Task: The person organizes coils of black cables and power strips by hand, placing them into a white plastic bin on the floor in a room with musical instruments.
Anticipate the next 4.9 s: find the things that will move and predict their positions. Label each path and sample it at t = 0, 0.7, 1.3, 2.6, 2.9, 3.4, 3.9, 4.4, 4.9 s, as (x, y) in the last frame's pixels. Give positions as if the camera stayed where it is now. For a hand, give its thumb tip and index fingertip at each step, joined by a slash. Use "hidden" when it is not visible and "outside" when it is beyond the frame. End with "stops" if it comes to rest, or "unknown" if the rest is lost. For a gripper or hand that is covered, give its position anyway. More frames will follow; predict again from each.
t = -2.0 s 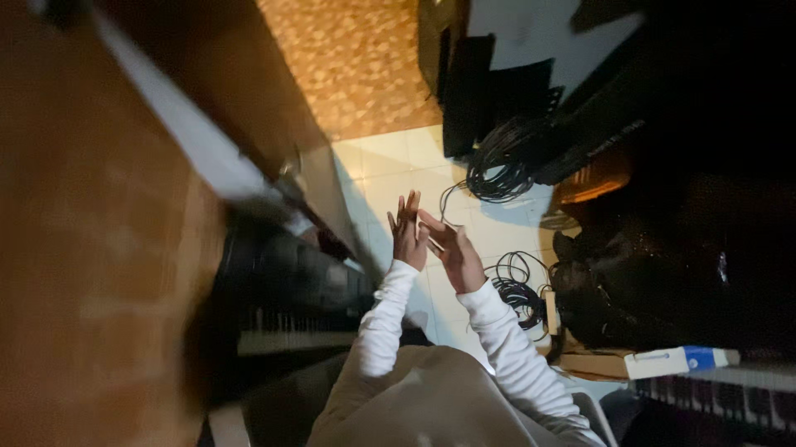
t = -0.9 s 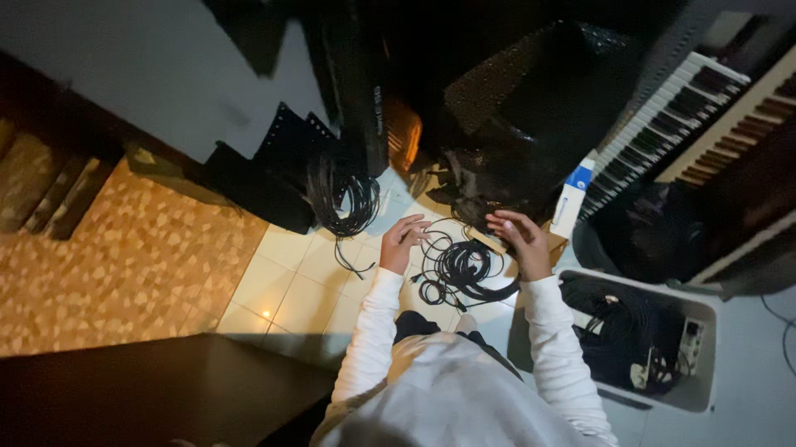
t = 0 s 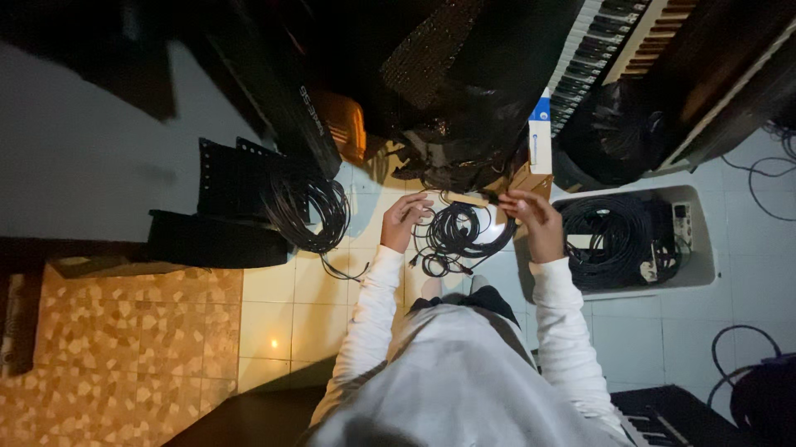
coiled black extension cable with white power strip: (458, 228) (458, 228) (458, 228) (455, 250) (462, 250) (466, 250) (461, 253) (463, 263) (460, 266)
left hand: (420, 206)/(424, 196) (430, 274)/(430, 267) (440, 278)/(443, 281) (447, 276)/(433, 268) (453, 280)/(443, 266) (455, 293)/(454, 277) (430, 286)/(430, 282) (460, 285)/(460, 287) (481, 300)/(479, 301)
right hand: (520, 202)/(513, 192) (489, 264)/(490, 255) (474, 269)/(474, 264) (456, 265)/(469, 253) (446, 263)/(466, 253) (450, 272)/(462, 263) (453, 274)/(456, 270) (467, 297)/(468, 289) (464, 307)/(475, 291)

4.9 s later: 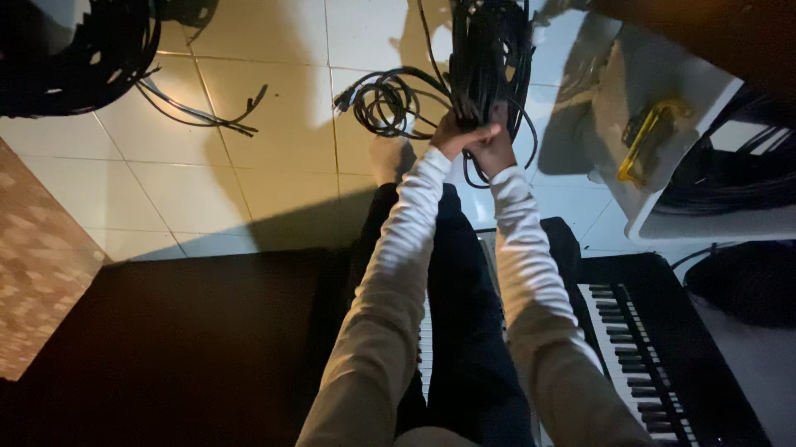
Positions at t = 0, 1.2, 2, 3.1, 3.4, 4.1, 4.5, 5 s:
coiled black extension cable with white power strip: (488, 68) (453, 88) (432, 80) (455, 105) (458, 104) (477, 83) (485, 149) (467, 173)
left hand: (496, 130)/(488, 126) (459, 166)/(459, 152) (444, 171)/(444, 151) (437, 146)/(443, 131) (442, 124)/(449, 115) (477, 146)/(476, 120) (495, 196)/(488, 164) (472, 246)/(462, 223)
right hand: (460, 141)/(485, 105) (495, 27)/(518, 4) unknown

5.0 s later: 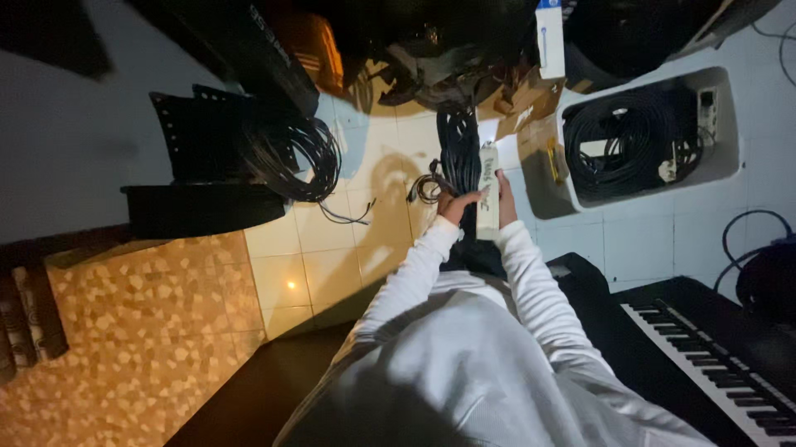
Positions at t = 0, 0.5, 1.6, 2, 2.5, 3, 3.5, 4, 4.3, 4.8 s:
coiled black extension cable with white power strip: (466, 164) (482, 180) (515, 202) (516, 208) (590, 261) (702, 338) outside outside outside outside
left hand: (478, 195)/(476, 195) (494, 219)/(496, 211) (527, 232)/(527, 221) (528, 252)/(533, 236) (595, 308)/(605, 284) (704, 383)/(714, 363) outside outside outside outside
right hand: (501, 178)/(488, 177) (522, 192)/(503, 191) (562, 205)/(528, 192) (574, 225)/(561, 213) (626, 281)/(603, 249) (731, 369)/(704, 328) outside outside outside outside

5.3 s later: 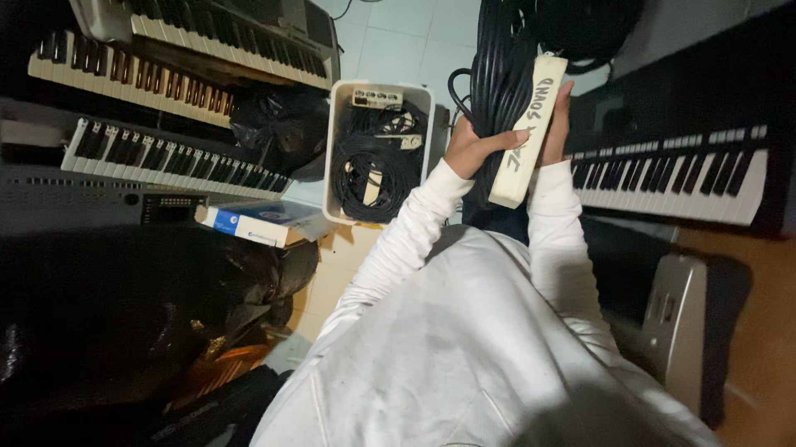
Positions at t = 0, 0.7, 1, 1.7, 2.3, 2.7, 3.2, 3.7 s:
coiled black extension cable with white power strip: (512, 102) (411, 75) (314, 107) (199, 248) (293, 229) (346, 190) (379, 139) (356, 168)
left hand: (521, 136)/(523, 117) (428, 126)/(426, 101) (340, 156)/(329, 127) (237, 272)/(217, 254) (323, 227)/(302, 223) (393, 190)/(364, 190) (433, 156)/(408, 146) (384, 188)/(377, 181)
right hand: (573, 90)/(536, 67) (469, 56)/(429, 50) (365, 72)/(326, 75) (205, 192)/(182, 206) (279, 190)/(274, 210) (350, 165)/(341, 184) (399, 116)/(384, 131) (377, 152)/(374, 126)

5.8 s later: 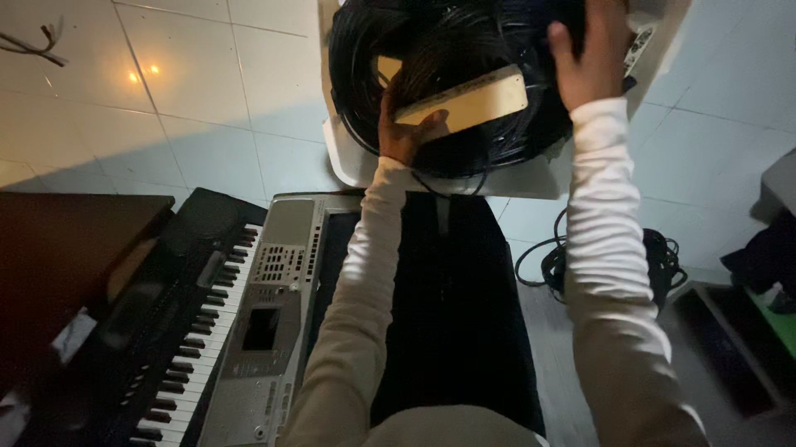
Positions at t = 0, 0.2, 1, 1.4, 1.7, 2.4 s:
coiled black extension cable with white power strip: (473, 75) (473, 76) (481, 80) (476, 86) (471, 89) (487, 104)
left hand: (442, 112)/(398, 72) (444, 114)/(402, 73) (477, 95)/(408, 47) (418, 175)/(361, 153) (427, 153)/(380, 141) (438, 110)/(360, 94)
right hand: (561, 36)/outside (512, 28)/outside (516, 57)/(549, 9) (481, 128)/(517, 72) (498, 128)/(525, 85) (621, 89)/(650, 61)

